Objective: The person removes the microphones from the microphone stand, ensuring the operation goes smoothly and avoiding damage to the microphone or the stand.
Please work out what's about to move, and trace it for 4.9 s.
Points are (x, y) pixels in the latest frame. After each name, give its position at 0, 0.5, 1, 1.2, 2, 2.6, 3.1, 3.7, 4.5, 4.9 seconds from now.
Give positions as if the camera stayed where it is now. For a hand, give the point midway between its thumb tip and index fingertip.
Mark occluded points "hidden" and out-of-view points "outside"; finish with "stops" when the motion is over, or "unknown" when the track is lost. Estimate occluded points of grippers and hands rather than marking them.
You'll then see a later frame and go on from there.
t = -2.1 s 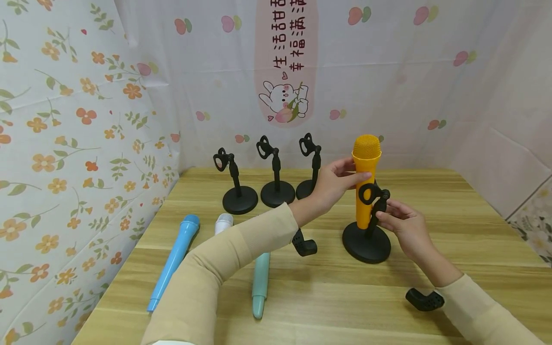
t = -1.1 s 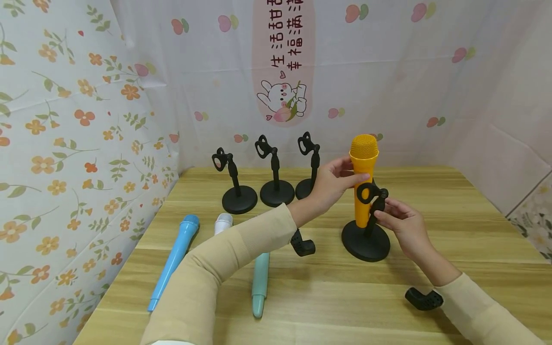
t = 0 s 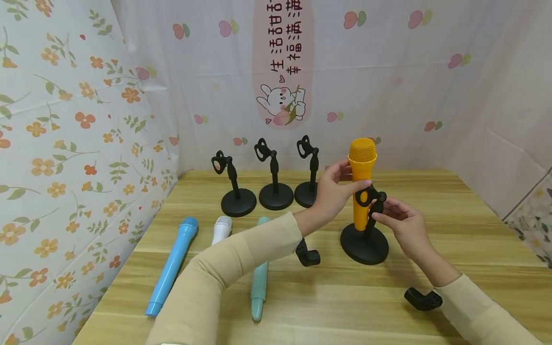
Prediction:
yellow toy microphone: (362, 181) (362, 181) (361, 181) (362, 181) (361, 178) (360, 171) (358, 169) (353, 162) (348, 161) (348, 161)
left hand: (368, 170) (368, 170) (367, 170) (368, 170) (367, 167) (364, 157) (362, 154) (354, 147) (348, 146) (347, 146)

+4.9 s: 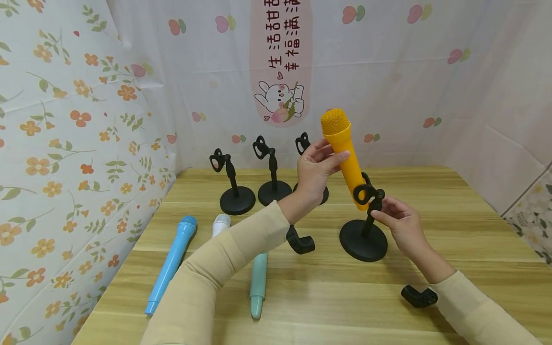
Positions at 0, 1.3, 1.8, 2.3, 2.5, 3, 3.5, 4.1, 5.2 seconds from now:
yellow toy microphone: (347, 159) (340, 158) (336, 159) (333, 155) (332, 153) (323, 140) (316, 149) (317, 163) (317, 193)
left hand: (345, 143) (332, 144) (327, 144) (323, 141) (322, 139) (313, 129) (307, 132) (310, 142) (314, 171)

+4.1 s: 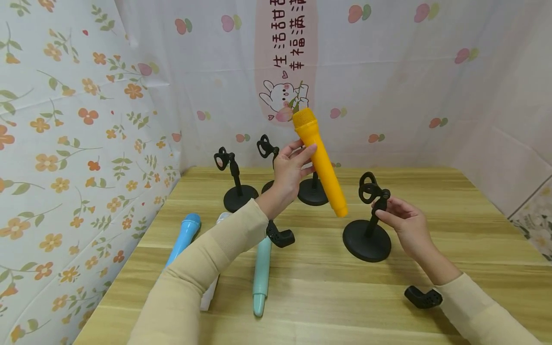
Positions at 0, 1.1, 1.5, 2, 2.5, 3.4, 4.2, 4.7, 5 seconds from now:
yellow toy microphone: (322, 162) (321, 193) (318, 207) (316, 221) (315, 232) (314, 249) (315, 260) stops
black microphone stand: (373, 223) (372, 222) (374, 217) (375, 205) (373, 192) (370, 177) (365, 173) stops
left hand: (315, 142) (318, 170) (317, 183) (315, 195) (316, 207) (316, 222) (317, 234) stops
right hand: (381, 206) (382, 203) (384, 198) (384, 184) (384, 170) (380, 154) (373, 153) (369, 154) (368, 154)

